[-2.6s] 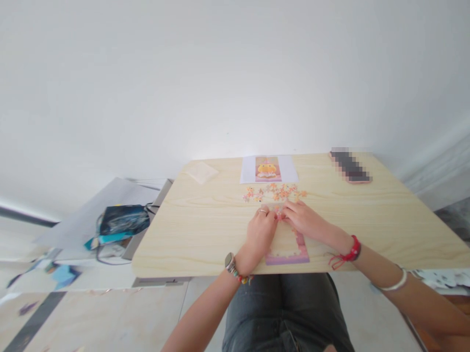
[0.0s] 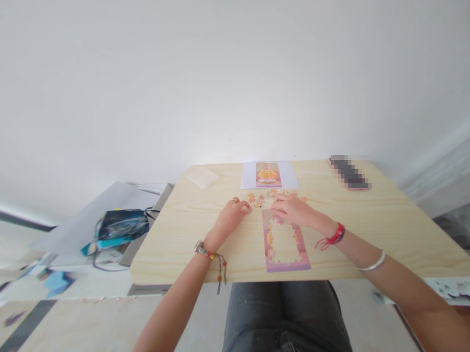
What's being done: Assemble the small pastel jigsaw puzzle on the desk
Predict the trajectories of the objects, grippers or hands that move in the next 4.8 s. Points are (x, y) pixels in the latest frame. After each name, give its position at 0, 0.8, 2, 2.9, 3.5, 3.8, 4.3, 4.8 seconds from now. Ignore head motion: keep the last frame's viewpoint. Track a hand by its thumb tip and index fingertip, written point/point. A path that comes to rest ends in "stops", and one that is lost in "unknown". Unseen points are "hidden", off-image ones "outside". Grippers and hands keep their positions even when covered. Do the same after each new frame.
pink-orange puzzle piece: (257, 205) (256, 207) (272, 221) stops
left hand: (245, 210)/(250, 209) (248, 214)/(249, 213) (267, 226)/(269, 229) (250, 218)/(252, 220) (252, 223)/(255, 224) (251, 223)/(254, 225) (250, 222)/(253, 222) (251, 215)/(254, 214)
right hand: (275, 212)/(272, 214) (255, 214)/(258, 212) (275, 222)/(278, 226) (307, 194)/(305, 198) (289, 198)/(288, 199) (286, 201)/(286, 203) (270, 188)/(265, 192) (270, 190)/(263, 192)

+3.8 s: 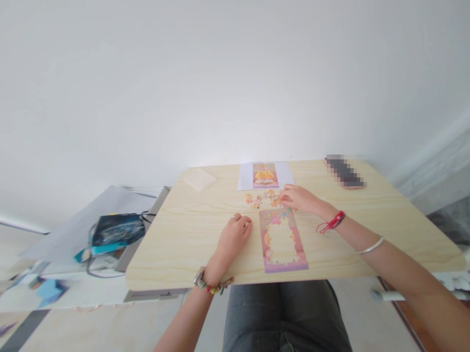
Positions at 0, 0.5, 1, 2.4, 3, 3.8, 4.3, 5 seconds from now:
pastel pink-yellow puzzle piece: (263, 196) (263, 196) (263, 194) (284, 216) stops
left hand: (248, 224)/(252, 226) (247, 223)/(251, 224) (248, 216)/(251, 216) (279, 223)/(277, 227) (277, 226)/(277, 228) (272, 221)/(274, 218) (252, 225)/(256, 221) (251, 228)/(255, 224)
right hand: (283, 202)/(283, 204) (266, 189)/(262, 193) (267, 191)/(260, 193) (289, 219)/(292, 223) (291, 224)/(291, 227) (297, 215)/(288, 217) (285, 202)/(285, 203) (291, 207)/(292, 207)

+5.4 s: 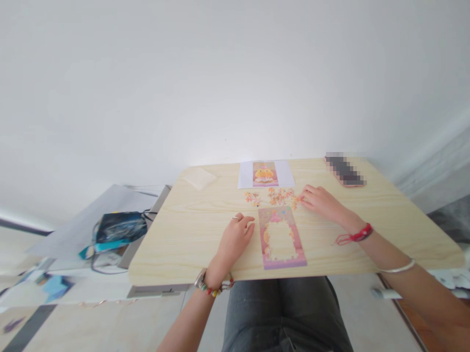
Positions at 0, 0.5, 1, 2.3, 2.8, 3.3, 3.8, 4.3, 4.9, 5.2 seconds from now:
yellow puzzle piece with dark spot: (258, 204) (258, 204) (258, 204) (257, 203) (261, 203) (262, 209) (267, 211) (268, 216) (271, 215) (272, 217)
left hand: (250, 224)/(255, 222) (249, 223)/(252, 220) (244, 224)/(248, 220) (246, 224)/(251, 221) (248, 225)/(251, 222) (260, 210)/(261, 214) (265, 214)/(262, 221) (265, 216)/(265, 221) (271, 219)/(268, 224) (269, 220)/(266, 226)
right hand: (302, 201)/(302, 202) (301, 202)/(299, 205) (294, 197)/(289, 199) (260, 205)/(261, 204) (262, 205)/(263, 205) (266, 210)/(266, 210) (269, 211)/(268, 214) (272, 218)/(271, 218) (277, 217)/(277, 218) (278, 218)/(270, 214)

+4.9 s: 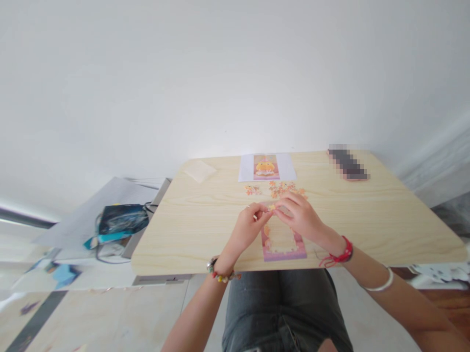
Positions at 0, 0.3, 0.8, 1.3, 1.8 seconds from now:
yellow puzzle piece with dark spot: (272, 208) (272, 210) (276, 217) (285, 218) (284, 215)
left hand: (271, 213)/(268, 217) (270, 213)/(266, 220) (275, 222)/(277, 215) (280, 224)/(280, 223) (280, 220)/(280, 218)
right hand: (278, 210)/(277, 211) (278, 211)/(270, 207) (286, 219)/(281, 216) (296, 219)/(289, 220) (292, 219)/(286, 219)

